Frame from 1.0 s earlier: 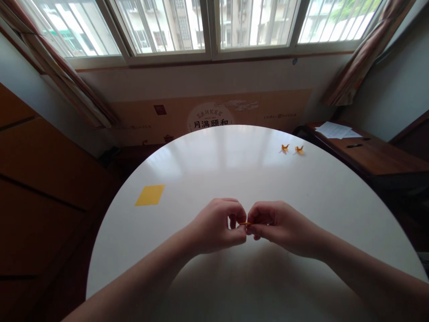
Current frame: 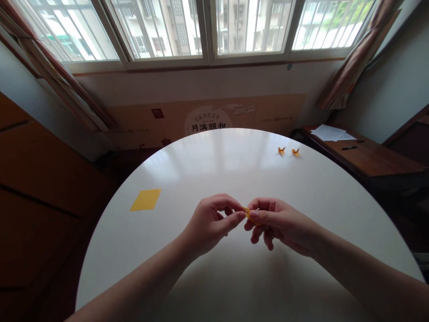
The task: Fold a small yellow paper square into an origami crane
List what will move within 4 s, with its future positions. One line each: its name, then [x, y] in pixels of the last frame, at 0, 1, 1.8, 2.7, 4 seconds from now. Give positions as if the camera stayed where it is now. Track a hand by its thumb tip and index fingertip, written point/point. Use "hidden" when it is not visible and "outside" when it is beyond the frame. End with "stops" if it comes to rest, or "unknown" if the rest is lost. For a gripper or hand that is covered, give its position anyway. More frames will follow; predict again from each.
small yellow origami crane: [248, 214] [247, 208] [244, 214] [246, 211] [249, 223]
right hand: [248, 213]/[251, 219] [246, 210]/[245, 212] [245, 216]/[246, 222] [244, 213]/[245, 217] [249, 223]/[248, 226]

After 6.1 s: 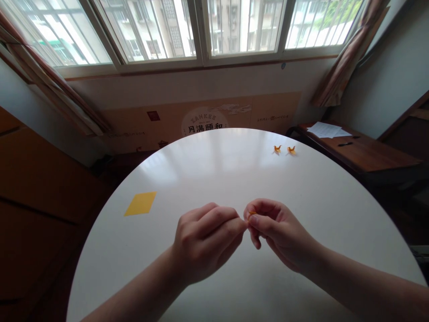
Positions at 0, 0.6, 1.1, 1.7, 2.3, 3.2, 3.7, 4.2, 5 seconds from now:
small yellow origami crane: [249, 216] [247, 207] [243, 212] [247, 220] [243, 215] [244, 221] [244, 221] [240, 227] [244, 221]
left hand: [239, 227]/[245, 230] [241, 209]/[242, 217] [244, 215]/[243, 221] [238, 212]/[240, 217] [238, 208]/[238, 212] [241, 215]/[239, 217] [240, 214]/[239, 216] [231, 228]/[237, 231] [236, 226]/[240, 228]
right hand: [246, 219]/[249, 224] [246, 212]/[244, 202] [241, 219]/[247, 211] [246, 205]/[239, 237] [242, 215]/[245, 226] [241, 218]/[246, 231] [241, 219]/[245, 231] [238, 227]/[239, 231] [243, 223]/[242, 226]

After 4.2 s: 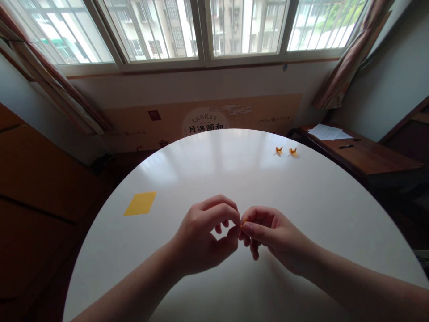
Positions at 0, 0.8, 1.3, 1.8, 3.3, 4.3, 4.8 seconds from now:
small yellow origami crane: [242, 228] [246, 222] [253, 224] [255, 210] [239, 214] [240, 215] [243, 219]
left hand: [233, 230]/[239, 233] [239, 227]/[243, 230] [243, 232]/[247, 232] [241, 214]/[244, 218] [238, 210]/[234, 217] [240, 213]/[238, 219] [240, 215]/[240, 220]
right hand: [241, 228]/[241, 233] [246, 225]/[244, 228] [249, 228]/[250, 233] [251, 210]/[253, 218] [240, 217]/[239, 224] [238, 223]/[235, 221] [243, 217]/[242, 219]

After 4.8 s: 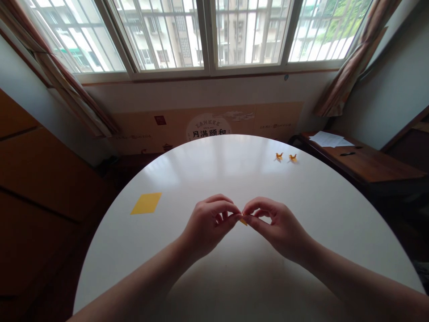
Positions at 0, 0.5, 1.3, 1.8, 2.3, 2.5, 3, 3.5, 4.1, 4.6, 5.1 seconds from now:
small yellow origami crane: [243, 219] [243, 216] [245, 211] [244, 211] [239, 212] [241, 215] [241, 218] [242, 219] [244, 221] [243, 225] [244, 227]
left hand: [240, 215]/[240, 219] [240, 217]/[242, 220] [242, 217]/[239, 212] [251, 217]/[250, 219] [242, 210]/[237, 218] [244, 213]/[236, 223] [243, 213]/[235, 224] [244, 219]/[236, 229] [245, 220]/[235, 232] [243, 225]/[235, 234] [244, 229]/[235, 237]
right hand: [243, 217]/[242, 219] [244, 220]/[244, 219] [249, 214]/[248, 214] [249, 214]/[250, 217] [242, 212]/[241, 226] [244, 210]/[243, 223] [242, 222]/[247, 228] [242, 221]/[248, 230] [243, 223]/[251, 232] [244, 228]/[251, 236] [247, 230]/[253, 240]

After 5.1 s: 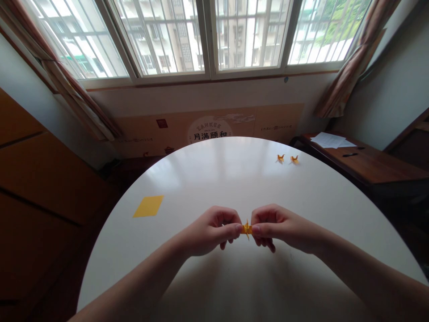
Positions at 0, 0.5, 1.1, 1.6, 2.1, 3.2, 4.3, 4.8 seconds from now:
small yellow origami crane: [247, 229] [248, 228] [244, 218] [238, 204] [240, 203] [241, 202] [297, 164] [294, 158]
left hand: [247, 231]/[238, 239] [247, 228]/[239, 237] [245, 218]/[236, 229] [240, 208]/[237, 218] [243, 211]/[241, 220] [223, 196]/[228, 208] [223, 193]/[226, 197] [226, 191]/[227, 199]
right hand: [250, 232]/[257, 242] [252, 228]/[257, 239] [246, 219]/[249, 228] [249, 209]/[252, 208] [246, 209]/[249, 209] [250, 202]/[248, 206] [303, 162]/[301, 164] [297, 157]/[296, 159]

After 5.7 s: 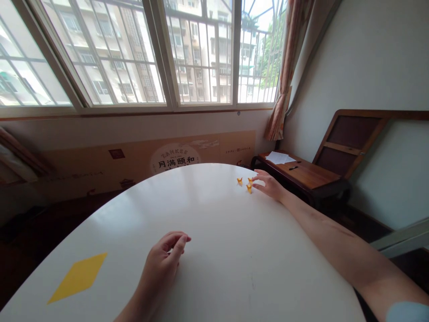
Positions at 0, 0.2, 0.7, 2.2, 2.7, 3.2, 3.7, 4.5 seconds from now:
left hand: [187, 236]/[189, 243] [187, 236]/[189, 244] [187, 240]/[191, 247] [191, 241]/[185, 224] [200, 242]/[189, 224] [194, 242]/[186, 231] [182, 240]/[177, 242] [186, 248]/[180, 238]
right hand: [253, 185]/[252, 182] [252, 185]/[250, 185] [251, 185]/[249, 185] [265, 187]/[269, 182] unknown

